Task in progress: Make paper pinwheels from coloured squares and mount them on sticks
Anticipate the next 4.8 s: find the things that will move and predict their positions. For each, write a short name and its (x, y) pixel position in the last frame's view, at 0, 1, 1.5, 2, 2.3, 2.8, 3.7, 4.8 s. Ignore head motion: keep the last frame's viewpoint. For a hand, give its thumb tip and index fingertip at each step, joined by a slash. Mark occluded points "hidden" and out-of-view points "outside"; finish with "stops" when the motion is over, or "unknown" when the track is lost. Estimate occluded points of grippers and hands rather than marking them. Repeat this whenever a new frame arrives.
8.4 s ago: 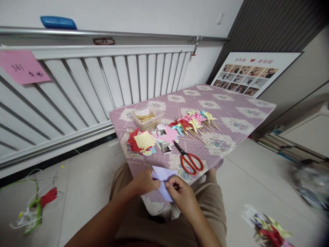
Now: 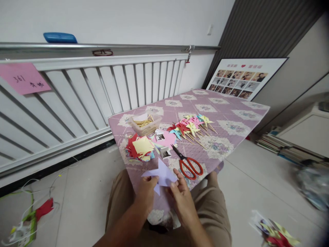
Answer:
purple paper square (pinwheel): (160, 176) (159, 189) (158, 186) (158, 183) (159, 183) (158, 182) (155, 168) (154, 167)
left hand: (161, 176)/(161, 178) (156, 187)/(159, 189) unknown
right hand: (172, 179)/(175, 169) (163, 188)/(167, 195) (162, 185)/(166, 192) (161, 183)/(163, 171) (161, 182)/(165, 163) (159, 182)/(162, 163) (169, 156)/(167, 158) (166, 153)/(165, 155)

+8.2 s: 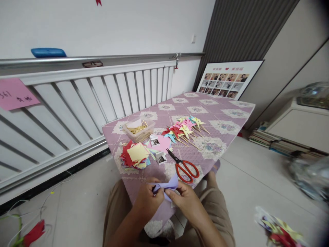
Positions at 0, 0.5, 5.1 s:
right hand: (164, 189)/(163, 186) (164, 190)/(163, 190) (131, 127)/(132, 125)

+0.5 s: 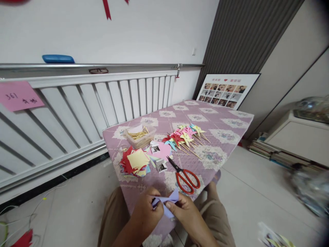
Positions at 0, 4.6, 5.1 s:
right hand: (165, 202)/(163, 201) (132, 132)/(133, 131) (129, 126)/(130, 126)

